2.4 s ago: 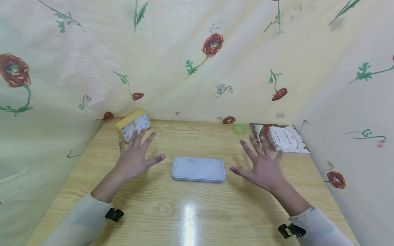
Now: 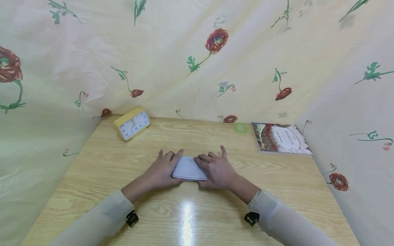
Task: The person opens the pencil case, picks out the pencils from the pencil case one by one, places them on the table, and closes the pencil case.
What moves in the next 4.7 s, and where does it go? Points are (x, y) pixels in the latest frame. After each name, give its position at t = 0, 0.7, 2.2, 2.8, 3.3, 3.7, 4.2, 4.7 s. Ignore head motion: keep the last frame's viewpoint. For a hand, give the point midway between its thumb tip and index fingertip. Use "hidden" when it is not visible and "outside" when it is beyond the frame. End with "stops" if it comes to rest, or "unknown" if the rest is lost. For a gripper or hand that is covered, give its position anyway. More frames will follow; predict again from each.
right hand: (202, 171) (203, 165) (216, 163) unknown

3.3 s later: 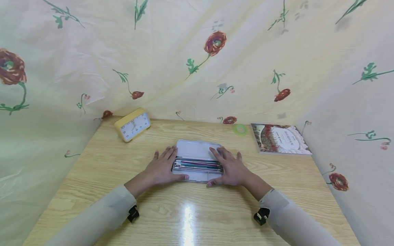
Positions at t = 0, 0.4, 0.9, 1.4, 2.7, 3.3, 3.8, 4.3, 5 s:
red striped pencil: hidden hidden hidden (195, 163) (199, 159) (221, 158) (245, 158) (252, 161) (252, 161)
right hand: (215, 165) (215, 165) (204, 162) (194, 164) (201, 162) (219, 159) (241, 158) (249, 161) (250, 161)

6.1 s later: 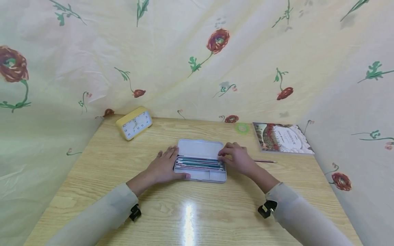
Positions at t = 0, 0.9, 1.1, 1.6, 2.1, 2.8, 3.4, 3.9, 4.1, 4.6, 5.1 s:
dark teal striped pencil: hidden hidden hidden hidden hidden (197, 162) (208, 160) (231, 160) (238, 160) (252, 161) (254, 163)
right hand: (225, 158) (205, 165) (204, 165) (199, 165) (197, 165) (195, 164) (207, 162) (224, 161) (231, 160) (249, 162) (251, 163)

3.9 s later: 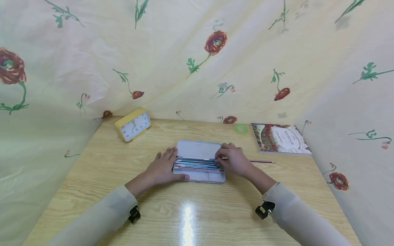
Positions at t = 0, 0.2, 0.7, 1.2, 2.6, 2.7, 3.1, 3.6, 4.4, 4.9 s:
dark teal striped pencil: (229, 160) (237, 160) (250, 161) (253, 163) stops
right hand: (222, 161) (230, 161) (248, 162) (250, 163) (248, 163) (245, 162) (231, 161) (219, 167) (212, 169) (199, 169)

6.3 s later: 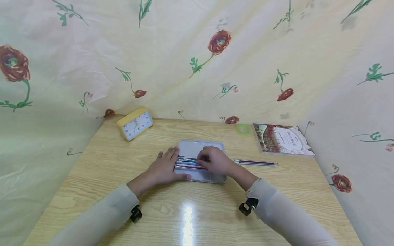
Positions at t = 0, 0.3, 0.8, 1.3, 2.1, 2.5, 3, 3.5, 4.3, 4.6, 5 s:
teal striped pencil: (203, 161) (214, 160) (236, 161) (251, 163) (255, 166) stops
right hand: (204, 163) (214, 160) (236, 160) (250, 162) (254, 166) (252, 165) (231, 164) (219, 172) (205, 170) (197, 170) (197, 168)

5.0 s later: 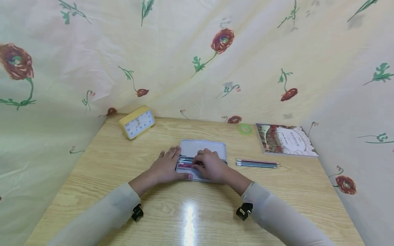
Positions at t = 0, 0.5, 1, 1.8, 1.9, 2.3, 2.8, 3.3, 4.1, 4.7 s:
red striped pencil: (199, 165) (205, 160) (222, 159) (254, 165) (256, 166) (257, 168) stops
right hand: (199, 168) (206, 163) (222, 159) (251, 166) (253, 167) (255, 169) (255, 169) (245, 164) (226, 164) (222, 163)

